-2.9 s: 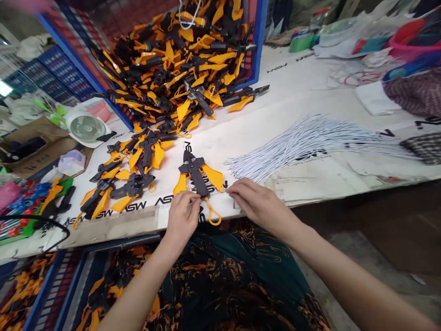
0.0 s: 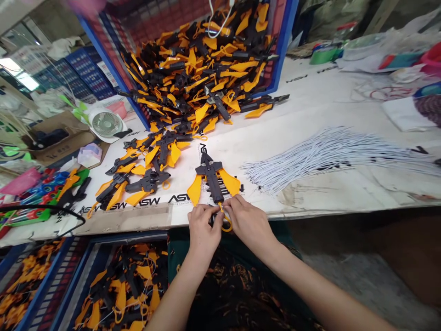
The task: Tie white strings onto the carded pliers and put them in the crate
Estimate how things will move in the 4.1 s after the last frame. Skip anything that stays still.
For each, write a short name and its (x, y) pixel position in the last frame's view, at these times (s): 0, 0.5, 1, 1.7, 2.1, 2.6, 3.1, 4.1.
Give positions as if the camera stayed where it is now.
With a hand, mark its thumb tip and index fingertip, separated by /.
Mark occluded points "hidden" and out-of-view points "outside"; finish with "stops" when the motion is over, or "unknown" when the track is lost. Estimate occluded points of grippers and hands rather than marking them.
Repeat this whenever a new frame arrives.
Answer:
thin white string: (216, 211) (215, 208) (215, 209) (215, 209) (222, 207) (201, 207) (198, 203) (191, 199)
left hand: (219, 213)/(221, 209) (218, 213)/(220, 214) (219, 214)/(221, 214) (213, 210)/(214, 206) (218, 206)/(220, 210) (187, 209)/(187, 217) (189, 207)/(191, 210) (186, 208)/(188, 212)
right hand: (227, 204)/(226, 208) (226, 206)/(225, 208) (225, 207)/(225, 210) (224, 207)/(222, 207) (226, 204)/(222, 203) (219, 207)/(210, 201) (210, 196)/(212, 199) (200, 204)/(197, 201)

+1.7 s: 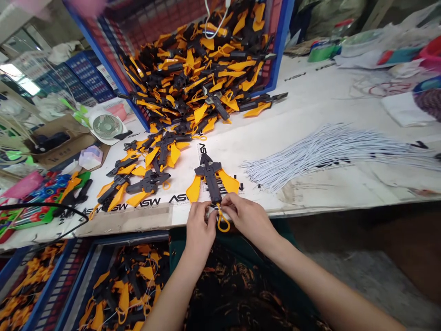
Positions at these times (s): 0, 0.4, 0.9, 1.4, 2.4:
thin white string: (214, 208) (221, 205) (201, 206) (198, 202) (191, 199)
left hand: (213, 209)/(214, 205) (217, 205)/(220, 209) (186, 208)/(187, 216) (189, 207)/(191, 209) (186, 207)/(188, 212)
right hand: (224, 205)/(222, 205) (225, 203)/(222, 202) (219, 205)/(209, 200) (209, 195)/(211, 198) (199, 203)/(197, 200)

